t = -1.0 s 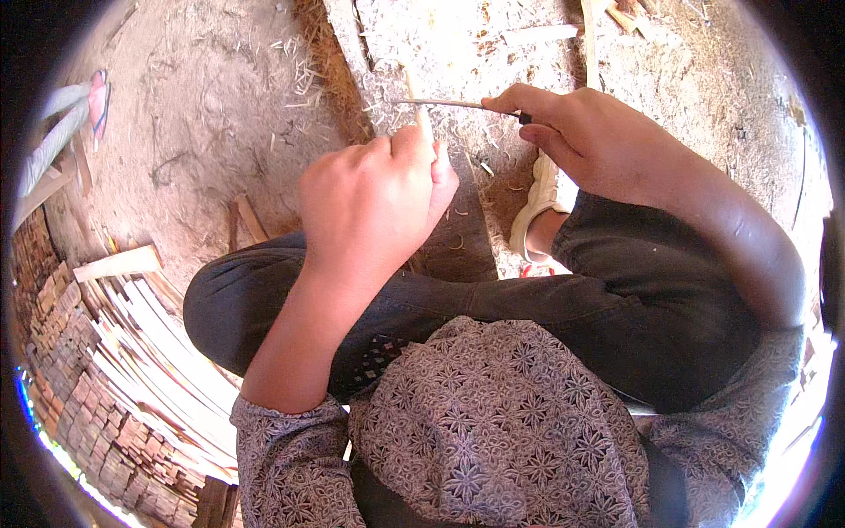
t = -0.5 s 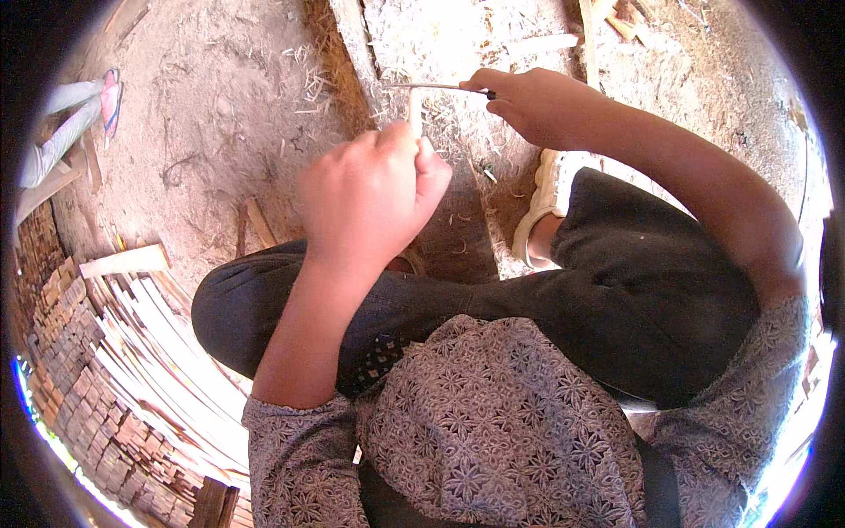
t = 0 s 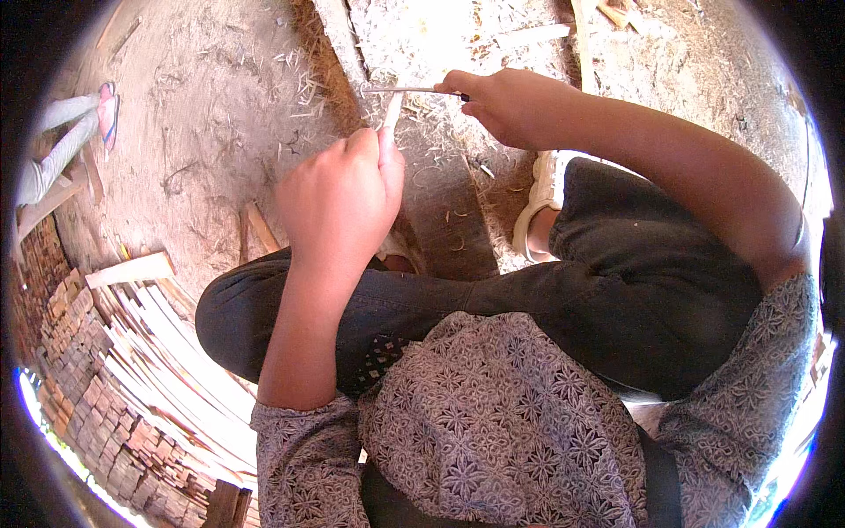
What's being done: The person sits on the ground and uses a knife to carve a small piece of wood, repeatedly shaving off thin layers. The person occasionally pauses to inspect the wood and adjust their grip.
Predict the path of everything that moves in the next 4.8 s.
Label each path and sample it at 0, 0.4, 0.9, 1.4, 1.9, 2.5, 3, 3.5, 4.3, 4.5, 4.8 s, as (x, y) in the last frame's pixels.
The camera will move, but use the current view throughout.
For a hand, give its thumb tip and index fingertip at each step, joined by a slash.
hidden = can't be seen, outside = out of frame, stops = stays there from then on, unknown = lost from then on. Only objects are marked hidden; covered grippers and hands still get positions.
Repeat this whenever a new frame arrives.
thin knife with black handle: (422, 90) (437, 97) (443, 121) (431, 110) (447, 107) (459, 94) (424, 76) (436, 78) (434, 101) (434, 72) (431, 96)
small pale wooden stick: (389, 123) (412, 143) (408, 138) (416, 131) (406, 124) (416, 116) (414, 112) (414, 116) (412, 122) (412, 115) (408, 126)
left hand: (386, 138)/(368, 162) (428, 175)/(401, 191) (422, 166)/(402, 181) (434, 160)/(413, 177) (433, 153)/(414, 171) (439, 135)/(416, 161) (425, 131)/(405, 158) (428, 132)/(406, 159) (422, 131)/(396, 162) (426, 131)/(400, 163) (427, 129)/(388, 156)
right hand: (469, 108)/(448, 89) (481, 116)/(459, 97) (490, 147)/(476, 123) (488, 135)/(466, 109) (501, 132)/(479, 106) (500, 116)/(480, 96) (472, 91)/(451, 74) (491, 94)/(466, 76) (496, 127)/(471, 103) (482, 92)/(459, 72) (476, 115)/(454, 95)

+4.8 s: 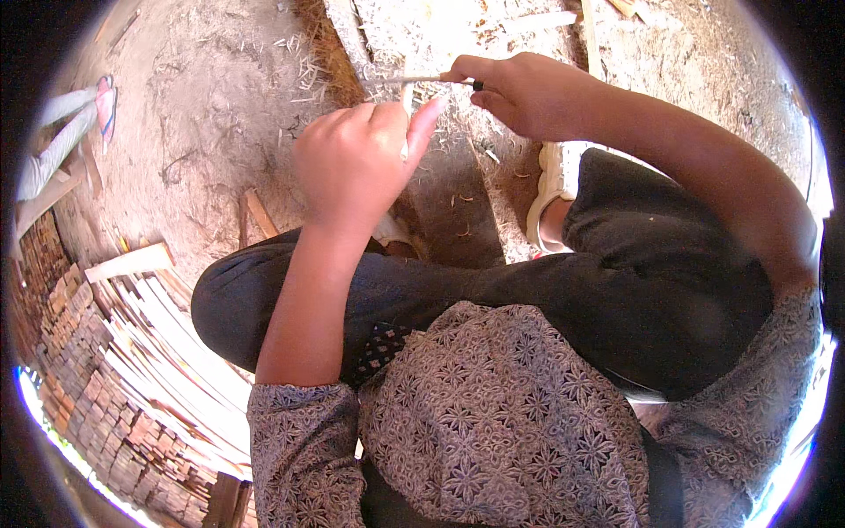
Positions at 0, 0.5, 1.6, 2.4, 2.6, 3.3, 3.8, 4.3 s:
thin knife with black handle: (430, 78) (437, 55) (432, 89) (457, 86) (454, 82) (471, 96) (449, 118) (454, 73)
small pale wooden stick: (407, 106) (407, 96) (405, 103) (395, 101) (399, 117) (430, 129) (424, 115) (424, 113)
left hand: (426, 109)/(386, 137) (410, 114)/(389, 140) (420, 112)/(394, 142) (411, 107)/(394, 114) (419, 128)/(411, 125) (465, 177)/(445, 175) (476, 172)/(459, 168) (481, 179)/(453, 174)
right hand: (477, 96)/(454, 77) (466, 70)/(448, 55) (491, 103)/(465, 82) (501, 107)/(474, 85) (498, 102)/(471, 83) (518, 106)/(487, 92) (527, 137)/(493, 111) (483, 90)/(467, 74)

